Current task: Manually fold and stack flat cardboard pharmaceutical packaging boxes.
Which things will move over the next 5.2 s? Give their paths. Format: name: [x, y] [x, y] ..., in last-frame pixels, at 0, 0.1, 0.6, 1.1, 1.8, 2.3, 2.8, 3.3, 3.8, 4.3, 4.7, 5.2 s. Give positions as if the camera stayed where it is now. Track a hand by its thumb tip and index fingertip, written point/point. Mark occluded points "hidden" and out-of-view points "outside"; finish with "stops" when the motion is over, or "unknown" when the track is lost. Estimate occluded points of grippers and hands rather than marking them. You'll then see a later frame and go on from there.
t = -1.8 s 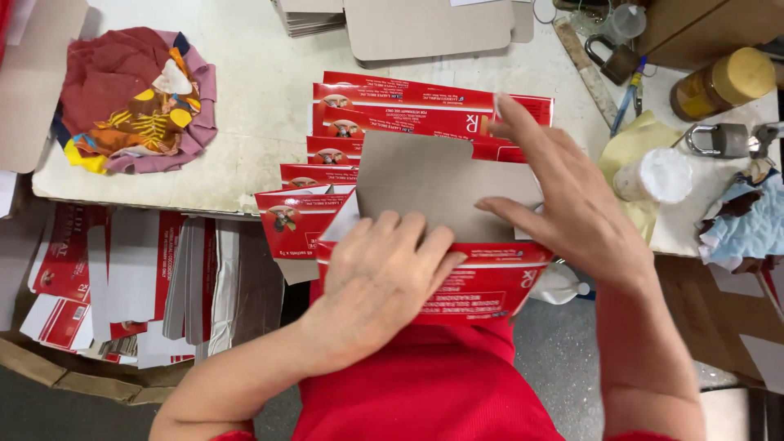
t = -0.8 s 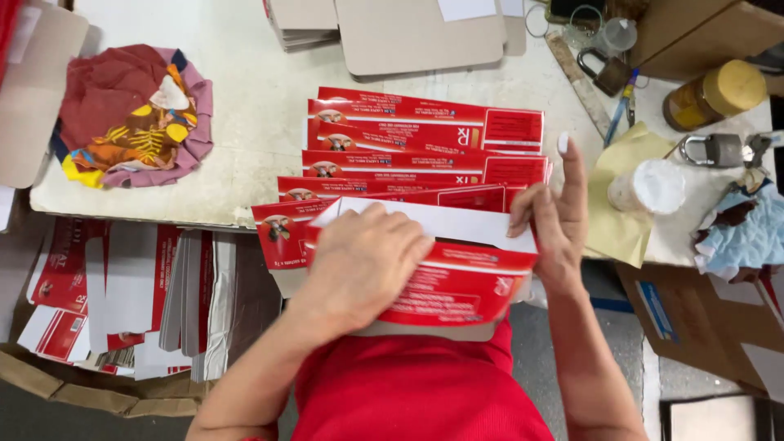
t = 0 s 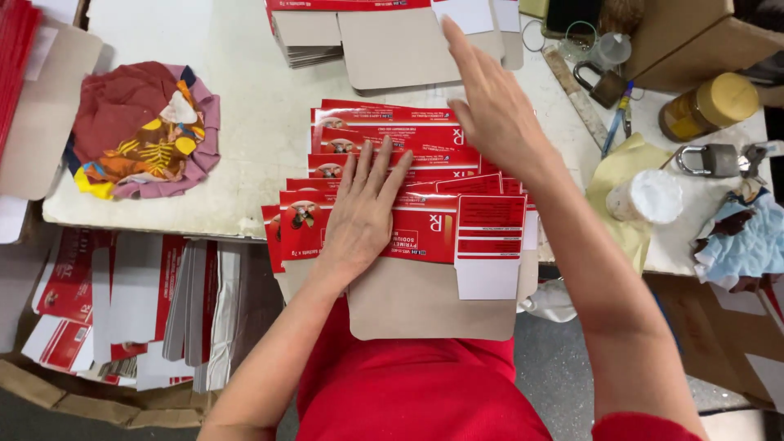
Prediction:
red and white cardboard medicine box: [402, 34] [402, 34] [386, 24] [405, 200] [405, 243] [438, 252] [416, 248] [409, 239] [433, 230] [436, 228] [435, 225] [430, 226]
left hand: [382, 193]/[405, 146] [384, 192]/[406, 153] [382, 191]/[402, 156] [368, 183]/[369, 151] [262, 165]/[329, 149] [336, 186]/[354, 194] [283, 173]/[322, 167] [327, 221]/[275, 142] [391, 228]/[346, 169] [403, 235]/[339, 177] [402, 232]/[341, 176] [401, 227]/[345, 201]
right hand: [455, 103]/[451, 23] [442, 89]/[428, 2] [470, 70]/[464, 22] [521, 283]/[496, 197] [461, 199]/[505, 118] [576, 182]/[629, 142] [552, 214]/[588, 160] [464, 228]/[551, 167] [473, 216]/[560, 162] [570, 186]/[564, 163] [562, 190]/[546, 169] [403, 201]/[364, 167]

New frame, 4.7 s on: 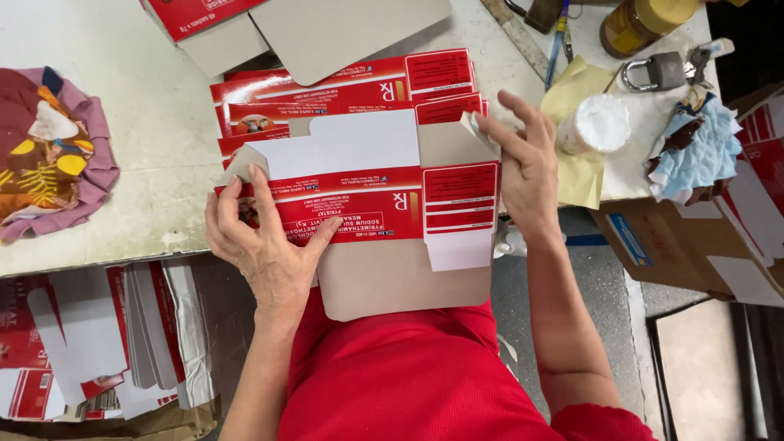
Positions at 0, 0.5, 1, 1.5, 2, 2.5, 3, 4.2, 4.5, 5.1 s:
red and white cardboard medicine box: [374, 208] [368, 211] [345, 227] [367, 239] [383, 255] [381, 260] [357, 235] hidden hidden hidden
red and white cardboard medicine box: [321, 22] [321, 22] [321, 22] [321, 22] [321, 22] [321, 22] [321, 22] [351, 206] [339, 214] [341, 229]
left hand: [345, 220]/[258, 175] [341, 215]/[269, 202] [334, 233]/[269, 214] [337, 178]/[349, 130] [399, 272]/[375, 277] [410, 247]/[391, 238] [307, 186]/[297, 171] [335, 187]/[314, 131] [213, 199]/[245, 134] [143, 210]/[225, 156]
right hand: [502, 141]/[481, 122] [332, 190]/[275, 162] [431, 170]/[445, 123] [470, 192]/[534, 145] [419, 210]/[400, 98] [411, 211]/[361, 121] [430, 147]/[448, 91] [516, 253]/[462, 150] [388, 229]/[416, 133] [410, 157]/[443, 69]

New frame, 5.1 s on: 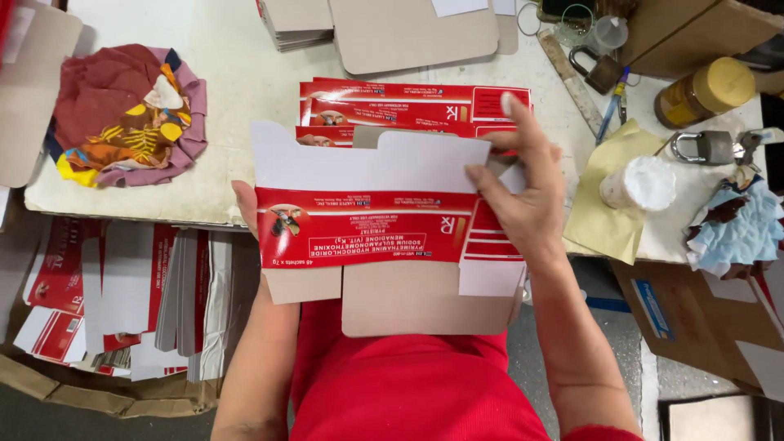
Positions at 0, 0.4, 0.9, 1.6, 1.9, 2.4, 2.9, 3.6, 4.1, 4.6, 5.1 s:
red and white cardboard medicine box: [392, 230] [437, 236] [396, 234] [411, 227] [419, 227] [429, 227] [422, 227] [428, 231] [425, 226] [412, 225] [407, 237]
left hand: [232, 179]/[305, 147] [336, 207]/[351, 197] [267, 210]/[272, 191] [382, 229]/[325, 169] [397, 232]/[344, 165] [397, 232]/[347, 170] [393, 234]/[344, 175] [393, 235]/[345, 178] [394, 222]/[337, 190] [388, 222]/[328, 195] [396, 190]/[434, 129]
right hand: [468, 176]/[516, 103] [569, 169]/[613, 132] [510, 205]/[566, 146] [473, 203]/[573, 141] [528, 200]/[593, 157] [669, 221]/[639, 197] [687, 199]/[670, 178] [559, 192]/[549, 180] [466, 181]/[444, 158] [427, 180]/[396, 165] [540, 196]/[626, 163]

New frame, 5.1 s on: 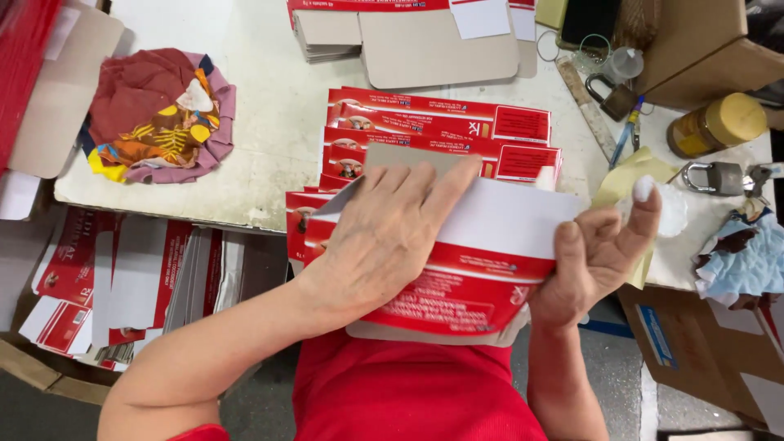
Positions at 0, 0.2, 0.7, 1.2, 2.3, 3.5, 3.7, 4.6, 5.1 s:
red and white cardboard medicine box: [429, 251] [439, 257] [455, 267] [470, 288] [423, 245] [433, 331] [433, 331] hidden hidden
red and white cardboard medicine box: [419, 31] [419, 31] [419, 31] [419, 31] [419, 31] [434, 204] [431, 204] [406, 246] [442, 263]
left hand: [420, 205]/[463, 149] [431, 211]/[451, 176] [471, 289]/[446, 286] [494, 290]/[474, 281] [392, 187]/[424, 136] [429, 202]/[407, 150] [382, 206]/[375, 161] [273, 187]/[319, 171] [346, 235]/[374, 210]
right hand: [557, 219]/[643, 193] [561, 235]/[625, 205] [491, 241]/[502, 135] [499, 237]/[479, 165] [510, 175]/[536, 132] [529, 273]/[496, 190] [492, 231]/[540, 143] [521, 190]/[570, 135] [565, 213]/[600, 184]

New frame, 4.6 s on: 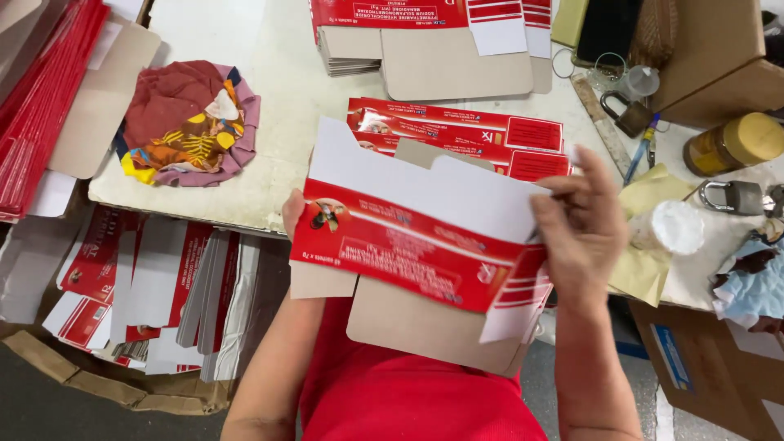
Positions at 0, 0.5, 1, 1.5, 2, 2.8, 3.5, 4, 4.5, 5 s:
red and white cardboard medicine box: [423, 251] [457, 270] [433, 249] [447, 250] [447, 248] [464, 250] [455, 247] [436, 251] [471, 275] [497, 278]
left hand: [296, 191]/[339, 178] [365, 239]/[391, 217] [340, 196]/[329, 142] [419, 249]/[366, 183] [420, 253]/[374, 189] [424, 252]/[383, 188] [425, 242]/[379, 215] [426, 247]/[432, 205] [459, 222]/[471, 194] [497, 309]/[467, 310]
right hand: [536, 202]/[585, 150] [578, 225]/[612, 199] [493, 243]/[569, 185] [519, 232]/[601, 181] [516, 236]/[579, 198] [595, 234]/[573, 218] [406, 195]/[375, 167] [522, 235]/[586, 198] [532, 298]/[621, 228] [518, 246]/[539, 150]

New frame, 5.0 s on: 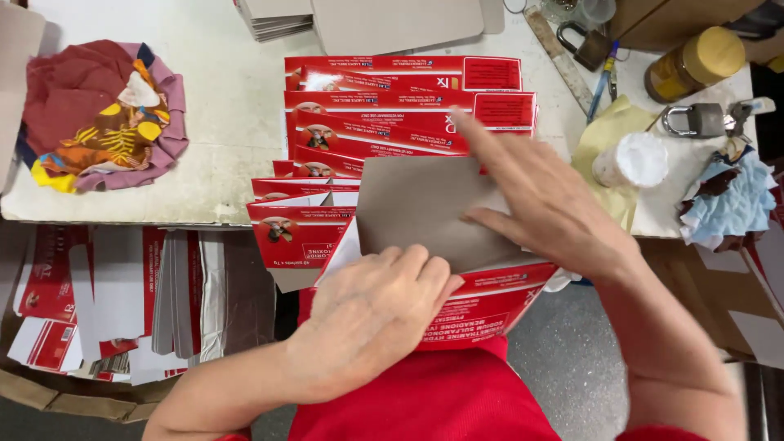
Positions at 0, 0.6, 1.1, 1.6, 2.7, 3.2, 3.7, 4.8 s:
red and white cardboard medicine box: [441, 257] [446, 276] [426, 259] [410, 237] hidden hidden hidden hidden
stack of folded red cardboard boxes: [398, 141] [398, 141] [398, 141] [398, 141] [402, 264] [399, 122] [435, 74] [394, 86]
left hand: [451, 287]/[420, 291] [467, 274]/[451, 264] [416, 243]/[406, 238] [395, 221]/[387, 152] [361, 267]/[358, 197] [358, 194]/[314, 62] [394, 98]/[355, 43] [314, 170]/outside
right hand: [471, 214]/[475, 107] [486, 253]/[471, 182] [543, 197]/[568, 153] [471, 110]/[479, 37] [452, 278]/[403, 163] [491, 185]/outside [408, 26]/outside [479, 108]/outside

